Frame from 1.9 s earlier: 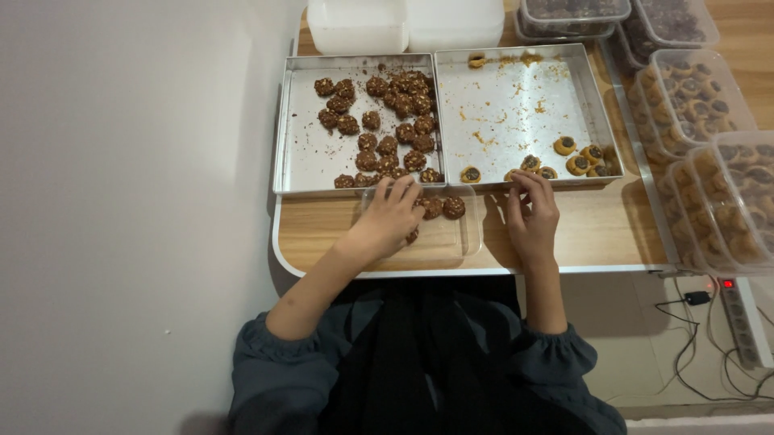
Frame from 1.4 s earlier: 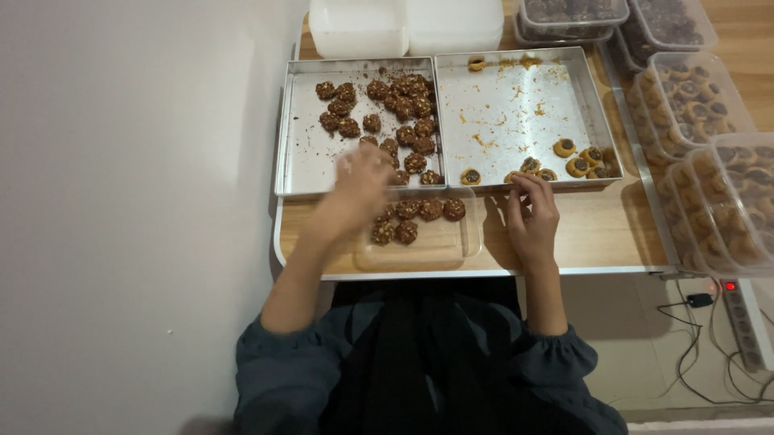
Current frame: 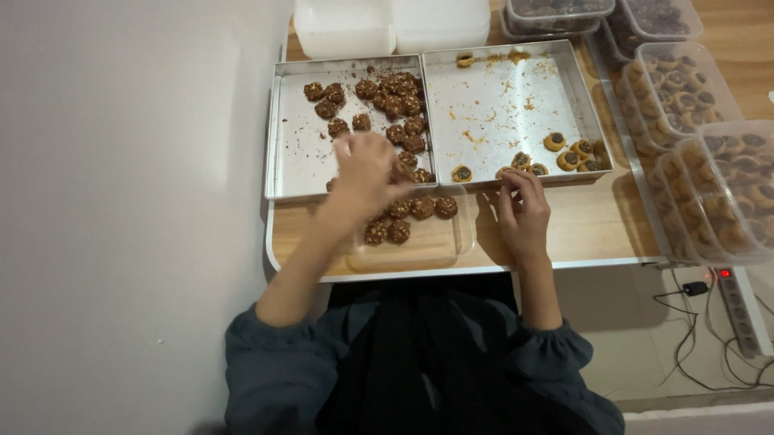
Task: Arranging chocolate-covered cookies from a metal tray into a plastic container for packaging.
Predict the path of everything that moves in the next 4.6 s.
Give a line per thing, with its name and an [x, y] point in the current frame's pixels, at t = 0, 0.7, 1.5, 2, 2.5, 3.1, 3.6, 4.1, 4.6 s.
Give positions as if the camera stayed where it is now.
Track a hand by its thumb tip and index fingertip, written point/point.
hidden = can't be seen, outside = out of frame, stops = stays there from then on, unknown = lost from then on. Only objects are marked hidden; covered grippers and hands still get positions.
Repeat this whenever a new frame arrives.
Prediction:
chocolate nut cookie: [403, 176] [429, 231] [423, 232] [423, 232] [423, 232] hidden hidden [426, 232] [427, 232]
chocolate nut cookie: [337, 128] [337, 128] [337, 128] [337, 128] [388, 171] [452, 225] stops
left hand: [411, 195]/[390, 174] [431, 241]/[419, 213] [349, 149]/[353, 143] [334, 143]/[344, 121] [337, 132]/[341, 117] [445, 237]/[453, 205] [446, 237]/[450, 212] [422, 252]/[428, 217] [421, 243]/[419, 217]
right hand: [505, 187]/[500, 174] [506, 188]/[501, 175] [508, 188]/[502, 176] [507, 189]/[500, 176] [508, 188]/[501, 175] [508, 188]/[502, 176] [509, 187]/[503, 175] [505, 191]/[500, 177] [451, 235]/[451, 228]

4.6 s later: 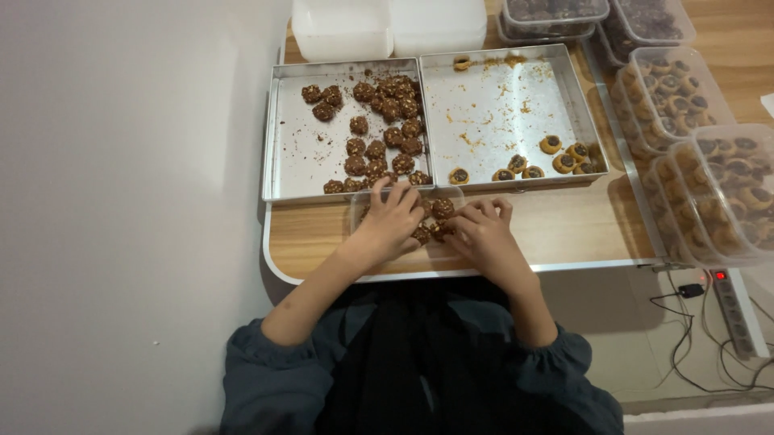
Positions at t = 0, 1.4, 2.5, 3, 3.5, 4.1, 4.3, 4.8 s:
chocolate nut cookie: [359, 124] [359, 124] [359, 124] [359, 124] [361, 117] [422, 246] [386, 253] [370, 252]
left hand: [416, 244]/[414, 218] [422, 243]/[408, 218] [396, 245]/[391, 217] [342, 130]/[333, 127] [366, 125]/[347, 114] [411, 258]/[425, 233] [375, 264]/[393, 239] [365, 269]/[379, 249]
right hand: [445, 236]/[445, 229] [441, 234]/[441, 227] [422, 238]/[423, 224] [500, 194]/[497, 185] stops

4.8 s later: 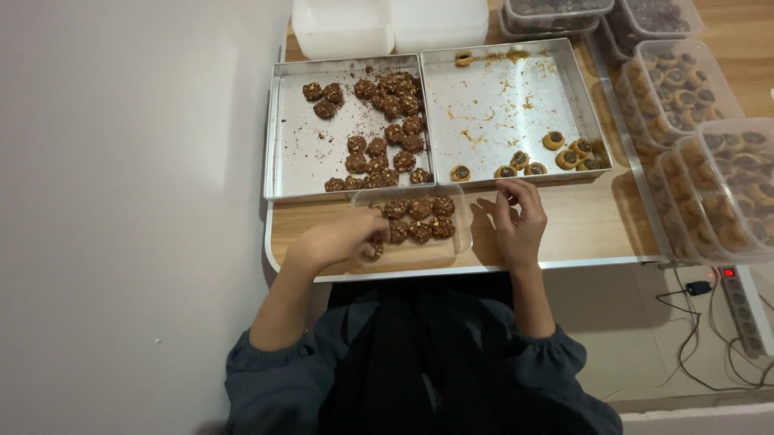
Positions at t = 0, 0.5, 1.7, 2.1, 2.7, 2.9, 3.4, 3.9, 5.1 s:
left hand: [367, 266]/[381, 246] [357, 239]/[364, 240] [345, 162]/[341, 158] [349, 179]/[349, 173] [354, 205]/[360, 202] [359, 213]/[363, 208] [370, 253]/[356, 224] [362, 245]/[356, 227] [357, 206]/[352, 196]
right hand: [502, 191]/[497, 183] [502, 192]/[498, 183] [502, 190]/[498, 182] [437, 215]/[428, 202] [382, 255]/[361, 240] [377, 256]/[363, 244] [430, 240]/[416, 215] [383, 262]/[372, 246] [396, 142]/[390, 127]

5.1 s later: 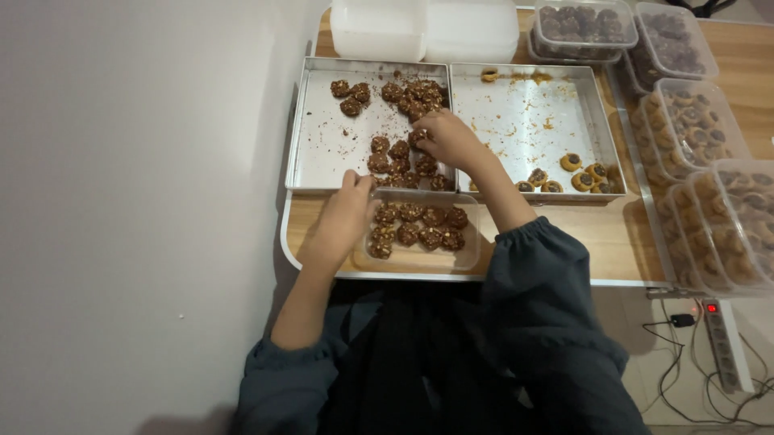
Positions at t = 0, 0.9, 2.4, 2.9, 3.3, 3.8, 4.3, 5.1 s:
chocolate nut cookie: [379, 163] [379, 163] [411, 234] [411, 253] stops
chocolate nut cookie: [380, 145] [380, 145] [380, 145] [380, 145] [380, 145] [380, 145] [380, 145] [431, 209]
left hand: [378, 204]/[373, 194] [375, 227]/[379, 219] [406, 251]/[402, 226] [401, 267]/[409, 235] [402, 245]/[408, 239] [382, 223]/[402, 230] [355, 151]/[357, 144] [422, 233]/[424, 203]
right hand: [418, 146]/[413, 131] [408, 147]/[405, 139] [429, 162]/[425, 151] [440, 179]/[434, 164] [437, 234]/[427, 234] [450, 222]/[429, 223] [496, 169]/[489, 159] [496, 170]/[492, 162]

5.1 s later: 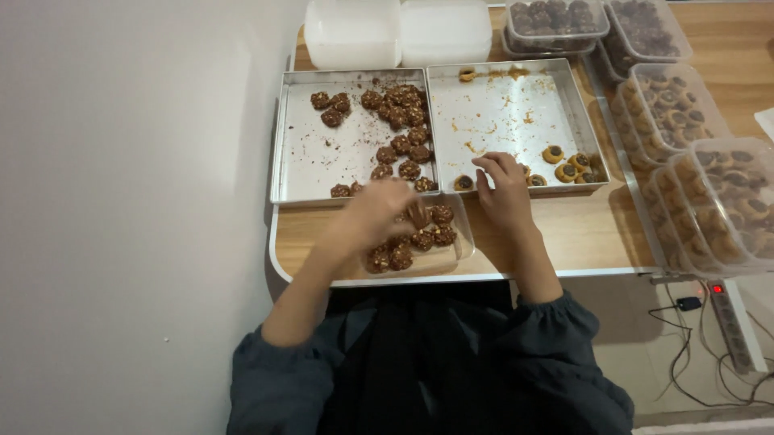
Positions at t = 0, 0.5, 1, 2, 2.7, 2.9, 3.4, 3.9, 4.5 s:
chocolate nut cookie: [417, 214] [426, 256] stops
left hand: [410, 238]/[410, 208] [413, 262]/[428, 243] [422, 258]/[423, 248] [346, 123]/[321, 112] [366, 111]/[374, 91] [353, 105]/[387, 86] [369, 118]/[379, 108] [378, 118]/[375, 101] [374, 125]/[378, 105]

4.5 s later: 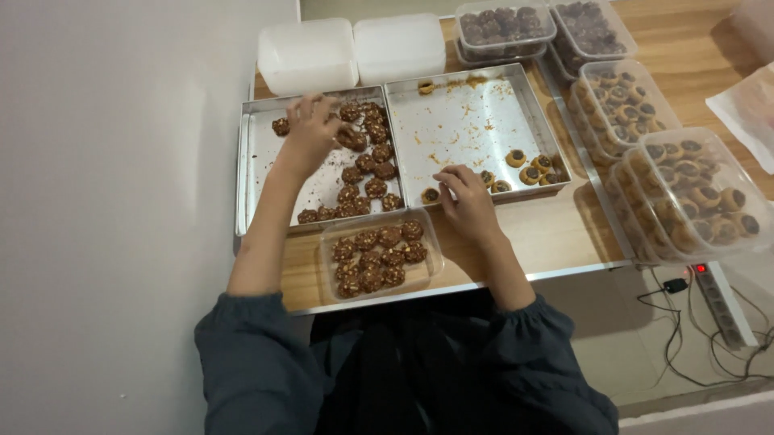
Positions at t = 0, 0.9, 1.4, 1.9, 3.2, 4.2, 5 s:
chocolate nut cookie: [347, 137] [419, 271] stops
left hand: [334, 147]/[335, 128] [404, 275]/[423, 260] [412, 284]/[425, 257] [404, 273]/[411, 253] [353, 271]/[348, 264] [333, 267]/[329, 250] [310, 145]/[286, 142]
right hand: [441, 185]/[433, 177] [445, 183]/[436, 175] [444, 182]/[436, 176] [445, 185]/[433, 179] [433, 254]/[416, 254] [429, 251]/[400, 245] [481, 207]/[466, 199]

